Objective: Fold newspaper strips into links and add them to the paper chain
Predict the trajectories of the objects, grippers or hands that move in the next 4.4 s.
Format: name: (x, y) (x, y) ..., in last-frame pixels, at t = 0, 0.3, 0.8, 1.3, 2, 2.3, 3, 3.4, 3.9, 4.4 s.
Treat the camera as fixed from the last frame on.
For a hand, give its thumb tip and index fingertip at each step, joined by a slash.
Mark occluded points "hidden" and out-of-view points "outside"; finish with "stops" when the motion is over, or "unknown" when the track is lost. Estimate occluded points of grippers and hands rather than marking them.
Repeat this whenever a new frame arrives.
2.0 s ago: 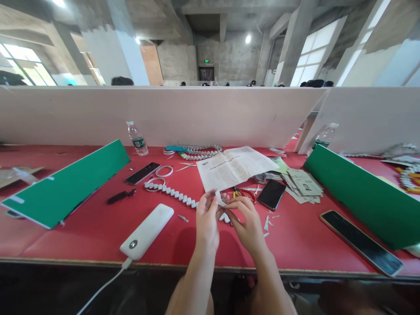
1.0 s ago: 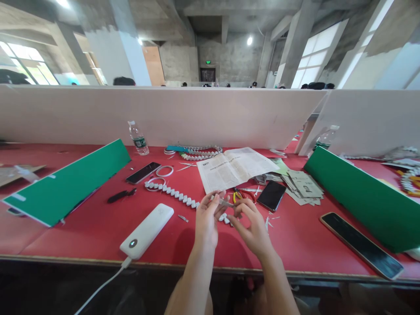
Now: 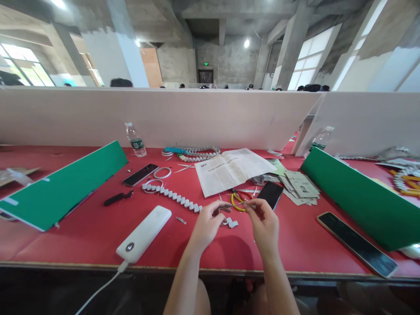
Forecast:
small newspaper strip: (236, 206) (236, 210) (237, 204) (238, 204) (242, 208) (234, 211) (231, 203) (231, 205) (232, 211) (228, 207)
left hand: (224, 216)/(233, 206) (228, 215)/(240, 217) (232, 206)/(236, 215) (234, 205)/(239, 212) (240, 210)/(247, 218) (235, 207)/(238, 211) (230, 203)/(233, 200) (228, 201)/(231, 198) (230, 207)/(235, 208) (226, 205)/(230, 211)
right hand: (248, 204)/(247, 205) (248, 203)/(247, 203) (238, 205)/(247, 193) (238, 206)/(247, 195) (244, 207)/(249, 196) (241, 206)/(246, 197) (232, 209)/(232, 200) (236, 208)/(235, 199) (236, 208)/(235, 208) (231, 212)/(226, 206)

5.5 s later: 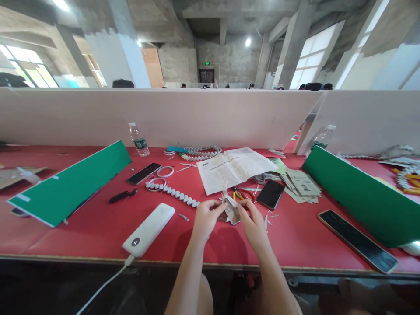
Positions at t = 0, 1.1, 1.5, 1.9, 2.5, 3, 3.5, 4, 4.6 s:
small newspaper strip: (230, 207) (234, 210) (232, 209) (232, 197) (231, 196) (230, 195) (230, 194) (228, 201) (230, 201)
left hand: (229, 202)/(228, 207) (228, 205)/(229, 207) (224, 200)/(223, 213) (221, 196)/(221, 207) (220, 195)/(222, 205) (220, 195)/(224, 199) (220, 194)/(223, 196) (230, 201)/(227, 196) (227, 201)/(225, 198)
right hand: (238, 204)/(237, 211) (243, 204)/(243, 209) (242, 204)/(242, 210) (250, 200)/(249, 203) (251, 199)/(250, 202) (248, 201)/(252, 200) (247, 202)/(254, 203) (241, 204)/(246, 196) (233, 209)/(242, 194)

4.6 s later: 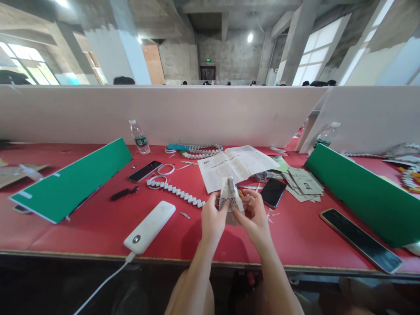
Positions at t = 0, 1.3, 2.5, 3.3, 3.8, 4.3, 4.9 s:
small newspaper strip: (231, 199) (234, 201) (233, 203) (236, 207) (231, 209) (227, 213) (236, 218)
left hand: (228, 199)/(227, 196) (235, 203)/(237, 199) (238, 206)/(242, 204) (242, 213)/(249, 215) (237, 205)/(238, 205) (227, 202)/(230, 199) (240, 209)/(240, 210)
right hand: (235, 208)/(243, 193) (239, 204)/(239, 205) (239, 202)/(238, 202) (239, 198)/(237, 205) (235, 204)/(234, 203) (235, 212)/(227, 205) (243, 203)/(236, 200)

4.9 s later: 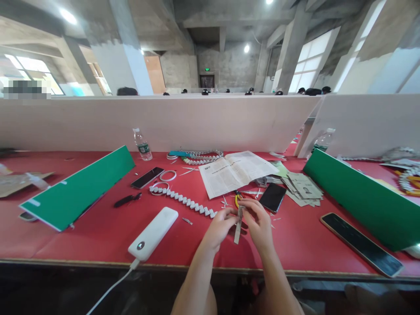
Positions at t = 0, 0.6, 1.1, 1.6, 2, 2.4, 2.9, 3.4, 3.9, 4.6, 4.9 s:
small newspaper strip: (238, 223) (231, 214) (227, 207) (230, 205) (230, 207) (231, 208) (235, 209) (236, 209) (234, 207) (241, 212) (245, 214)
zigzag folded paper chain: (190, 203) (190, 203) (190, 203) (190, 203) (190, 203) (190, 203) (190, 203) (190, 203) (190, 203) (190, 198) (210, 198)
left hand: (242, 214)/(242, 215) (233, 205)/(233, 208) (229, 202)/(228, 204) (234, 204)/(232, 205) (234, 207)/(232, 211) (235, 208)/(235, 212) (233, 216)/(241, 207) (235, 209)/(238, 218) (226, 203)/(228, 207) (214, 209)/(209, 199) (202, 199)/(197, 195)
right hand: (245, 208)/(238, 205) (240, 210)/(234, 204) (231, 215)/(228, 216) (236, 209)/(234, 207) (233, 211)/(234, 214) (233, 211)/(234, 209) (240, 207)/(238, 206) (239, 210)/(235, 207) (239, 207)/(234, 208) (226, 222)/(221, 225) (244, 213)/(243, 215)

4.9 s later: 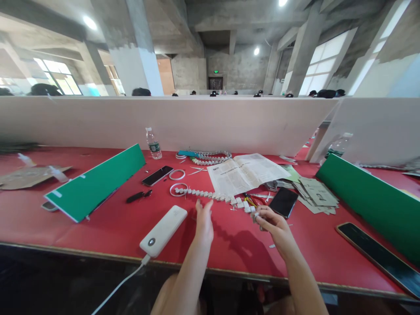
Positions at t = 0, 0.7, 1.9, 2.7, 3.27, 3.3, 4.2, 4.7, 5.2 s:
small newspaper strip: (257, 217) (283, 230) (262, 265) (244, 206) (243, 207) (242, 206) (244, 202) (249, 205) (248, 204)
zigzag folded paper chain: (222, 198) (225, 240) (216, 270) (216, 279) (229, 251) (229, 251) (238, 251) (240, 253) (240, 253)
left hand: (211, 198)/(207, 195) (222, 199)/(229, 206) (185, 188)/(190, 185) (222, 196)/(221, 195) (235, 203)/(237, 201) (236, 203)/(237, 201) (238, 203)/(241, 199) (241, 203)/(242, 199) (244, 204)/(244, 200)
right hand: (256, 216)/(255, 218) (284, 227)/(281, 229) (261, 269)/(253, 269) (246, 210)/(243, 205) (246, 211)/(243, 204) (246, 211)/(243, 203) (249, 206)/(252, 209) (253, 208)/(259, 209) (252, 207)/(253, 209)

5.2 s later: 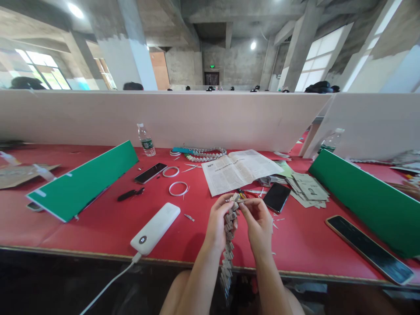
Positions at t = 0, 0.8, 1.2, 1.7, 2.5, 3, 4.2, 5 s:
right hand: (243, 203)/(244, 205) (243, 204)/(246, 207) (243, 204)/(246, 208) (243, 207)/(244, 210) (244, 204)/(240, 198) (244, 204)/(250, 200) (241, 209)/(238, 204) (243, 210)/(238, 196)

